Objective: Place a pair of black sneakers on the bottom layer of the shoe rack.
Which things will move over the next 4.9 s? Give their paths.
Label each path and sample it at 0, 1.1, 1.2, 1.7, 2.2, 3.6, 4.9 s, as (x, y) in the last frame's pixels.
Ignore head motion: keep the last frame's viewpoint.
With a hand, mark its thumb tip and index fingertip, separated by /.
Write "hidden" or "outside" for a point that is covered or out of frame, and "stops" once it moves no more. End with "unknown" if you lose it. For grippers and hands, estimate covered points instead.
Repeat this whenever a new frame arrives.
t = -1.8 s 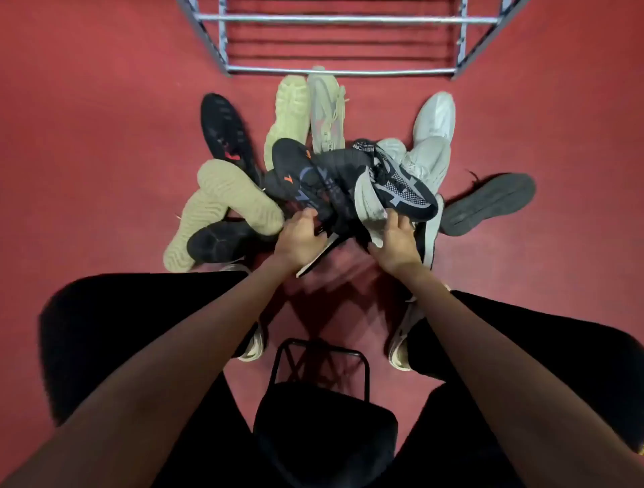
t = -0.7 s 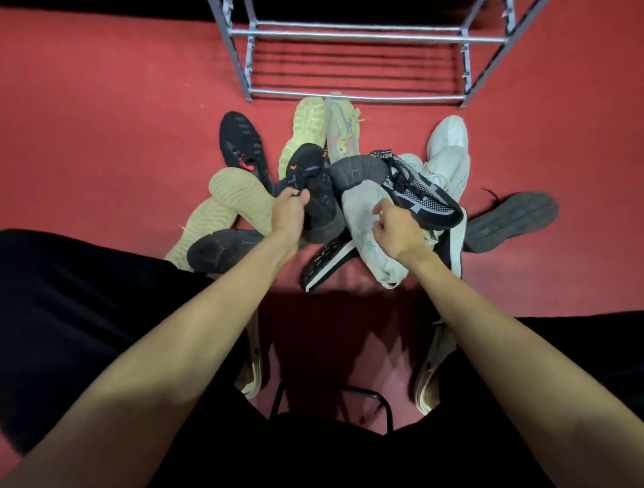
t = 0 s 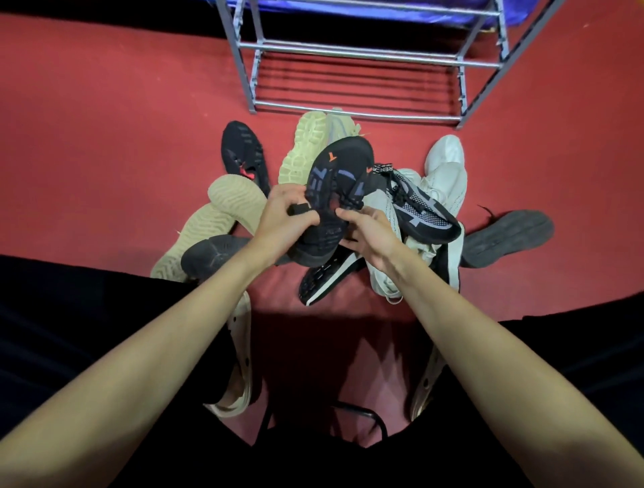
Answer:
black sneaker with orange ticks: (332, 199) (322, 206) (327, 201) (332, 197) (367, 196) (438, 203) (470, 217)
black sneaker with orange ticks: (506, 236) (506, 236) (506, 236) (506, 236) (506, 236) (506, 236) (534, 273)
black sneaker with red accents: (221, 258) (246, 250) (246, 251) (244, 244) (226, 230) stops
black sneaker with green stripes: (330, 276) (330, 276) (330, 276) (330, 276) (338, 264) (294, 235) (294, 235)
left hand: (320, 218)/(314, 211) (237, 274)/(233, 240) (234, 256)/(231, 239) (233, 218)/(225, 221) (318, 288)/(318, 265) (416, 226)/(407, 223) (437, 234)/(440, 231)
right hand: (334, 214)/(334, 211) (337, 206)/(330, 211) (342, 201)/(333, 206) (346, 204)/(338, 200) (383, 201)/(375, 204) (468, 234)/(458, 236) (520, 278)/(518, 287)

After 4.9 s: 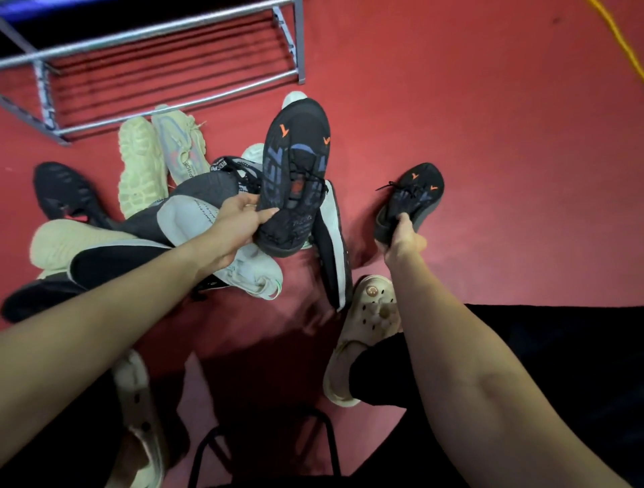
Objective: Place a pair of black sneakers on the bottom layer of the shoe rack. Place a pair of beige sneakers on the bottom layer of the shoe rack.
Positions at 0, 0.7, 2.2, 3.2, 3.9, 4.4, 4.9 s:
black sneaker with orange ticks: (294, 176) (200, 174) (64, 100) (66, 79) (70, 83) stops
black sneaker with orange ticks: (410, 203) (317, 142) (129, 72) (123, 71) (126, 78) stops
beige sneaker with pink and grey pattern: (181, 146) (181, 146) (181, 146) (181, 146) (181, 146) (166, 143) (173, 146)
left hand: (277, 207)/(276, 202) (188, 213)/(193, 212) (54, 133)/(67, 116) (66, 105)/(66, 95) (114, 167)/(108, 160) (164, 194)/(121, 180) (163, 199)/(124, 182)
right hand: (394, 215)/(394, 224) (330, 204)/(327, 195) (133, 96)/(122, 93) (118, 89)/(118, 94) (137, 125)/(137, 119) (172, 195)/(190, 142) (163, 192)/(195, 147)

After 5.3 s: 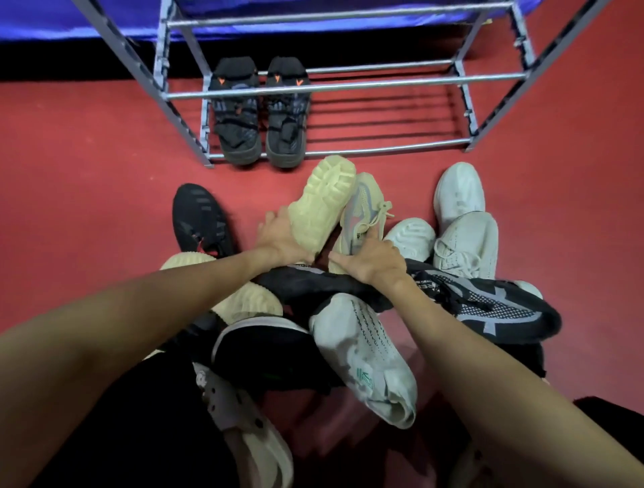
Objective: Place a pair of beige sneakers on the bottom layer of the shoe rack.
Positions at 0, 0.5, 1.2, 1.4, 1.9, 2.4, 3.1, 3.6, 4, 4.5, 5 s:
beige sneaker with pink and grey pattern: (320, 206) (347, 206) (438, 326) (439, 328) (469, 308) (470, 275) (412, 287) (396, 176) (384, 130) (387, 111) (398, 100)
beige sneaker with pink and grey pattern: (359, 219) (409, 219) (489, 307) (500, 319) (500, 319) (500, 319) (497, 287) (497, 182) (451, 124) (433, 95) (437, 94)
left hand: (318, 263)/(288, 217) (357, 207)/(327, 215) (432, 289)/(400, 300) (459, 301)/(422, 312) (417, 258)/(400, 257) (445, 333)/(428, 314) (394, 316)/(397, 314) (389, 202)/(387, 202) (386, 157)/(377, 160) (389, 142)/(380, 147) (400, 125)/(388, 131)
right hand: (327, 252)/(375, 228) (414, 224)/(409, 235) (496, 351)/(505, 316) (483, 349)/(481, 261) (485, 321)/(479, 331) (506, 278)/(486, 287) (472, 333)/(528, 278) (475, 219)/(498, 191) (436, 151)/(454, 140) (419, 123)/(441, 102) (428, 150)/(442, 129)

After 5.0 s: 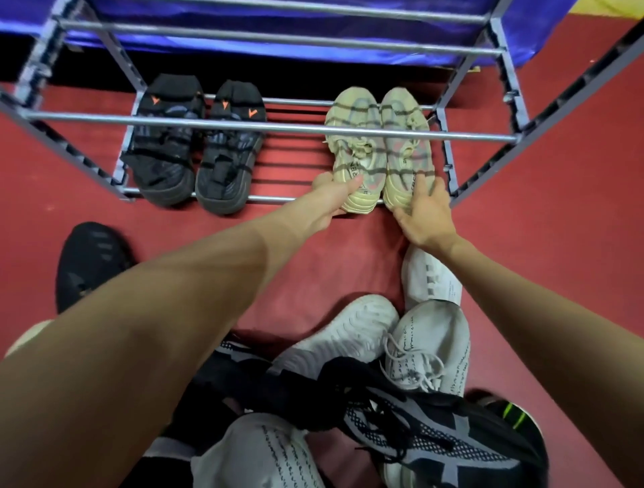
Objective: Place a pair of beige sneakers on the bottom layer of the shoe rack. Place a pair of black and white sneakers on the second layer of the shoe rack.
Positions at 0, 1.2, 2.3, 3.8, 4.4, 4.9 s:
beige sneaker with pink and grey pattern: (357, 150) (349, 135) stops
black and white mesh sneaker: (272, 387) (266, 406) (337, 445) (228, 487) outside outside
black and white mesh sneaker: (433, 428) (433, 428) (433, 428) (472, 466) (355, 336) (173, 81)
left hand: (363, 177)/(352, 180) (235, 439)/(248, 431) outside/(216, 471) outside outside outside
right hand: (397, 209)/(416, 185) (315, 424)/(317, 384) (534, 481)/(549, 435) outside outside/(425, 428) (172, 113)/(200, 101)

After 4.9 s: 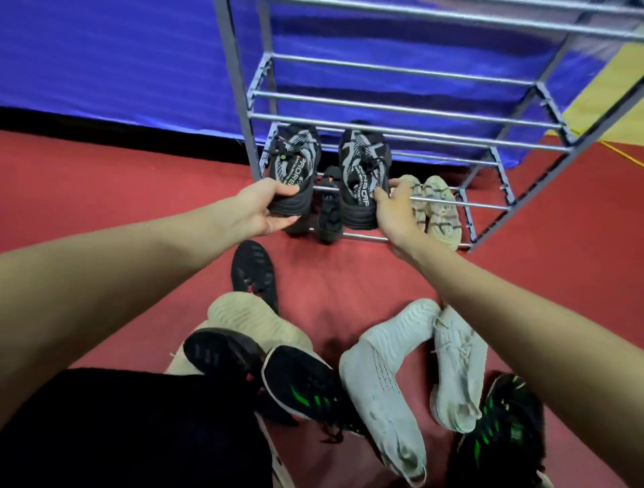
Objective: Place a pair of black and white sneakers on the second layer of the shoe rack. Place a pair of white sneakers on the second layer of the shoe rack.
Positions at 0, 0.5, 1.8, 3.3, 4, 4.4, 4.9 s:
black and white mesh sneaker: (293, 169) (288, 146) (285, 158) stops
black and white mesh sneaker: (363, 176) (331, 146) (326, 164) stops
white sneaker with green heel tab: (382, 411) (382, 411) (382, 411) (442, 343) (517, 343) (517, 334) (531, 279)
white sneaker with green heel tab: (459, 367) (459, 367) (459, 367) (459, 367) (454, 351) (471, 341) (434, 258)
left hand: (300, 195)/(299, 192) (297, 162)/(295, 162) (313, 322)/(315, 327) (409, 321)/(413, 323) (471, 406)/(434, 389) (478, 371)/(462, 373) (436, 293)/(423, 302)
right hand: (377, 188)/(382, 185) (346, 157)/(350, 153) (383, 333)/(382, 315) (506, 379)/(489, 370) (551, 389)/(542, 395) (557, 380)/(542, 367) (563, 315)/(563, 308)

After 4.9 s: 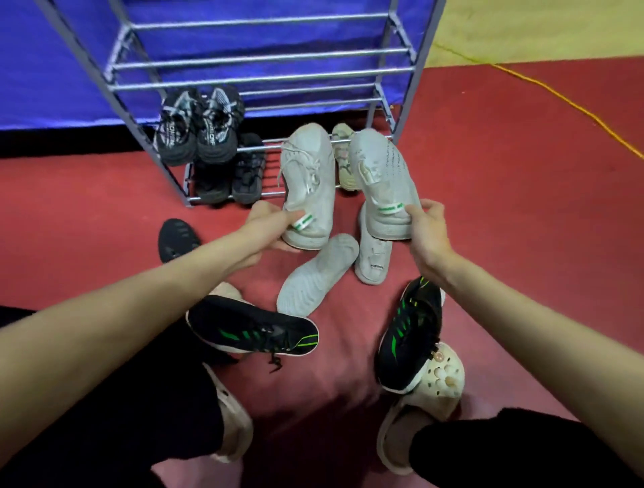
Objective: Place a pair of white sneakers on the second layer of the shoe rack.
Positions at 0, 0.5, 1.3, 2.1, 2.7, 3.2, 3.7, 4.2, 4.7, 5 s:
white sneaker with green heel tab: (384, 184) (356, 128) (356, 99) (358, 111) stops
white sneaker with green heel tab: (308, 186) (301, 131) (320, 106) (320, 114) stops
plain white sneaker: (317, 277) (317, 277) (317, 277) (317, 277) (324, 268) (314, 239) (304, 239) (323, 231) (317, 248) (312, 244)
plain white sneaker: (373, 252) (373, 252) (373, 252) (373, 252) (373, 252) (373, 252) (373, 252) (373, 252) (370, 230) (372, 232)
left hand: (305, 213)/(302, 225) (304, 144)/(302, 156) (320, 119)/(320, 129) (316, 161)/(321, 164) (318, 310)/(292, 268) (306, 235)/(292, 226) (248, 190)/(268, 228) (306, 242)/(304, 256) (311, 270)/(304, 270) (307, 269)/(301, 268)
right hand: (404, 206)/(408, 201) (377, 150)/(381, 146) (373, 118)/(371, 117) (366, 167)/(368, 159) (352, 271)/(348, 251) (347, 266)/(344, 237) (338, 257)/(342, 247) (329, 244)/(333, 262) (360, 252)/(380, 246) (347, 265)/(389, 255)

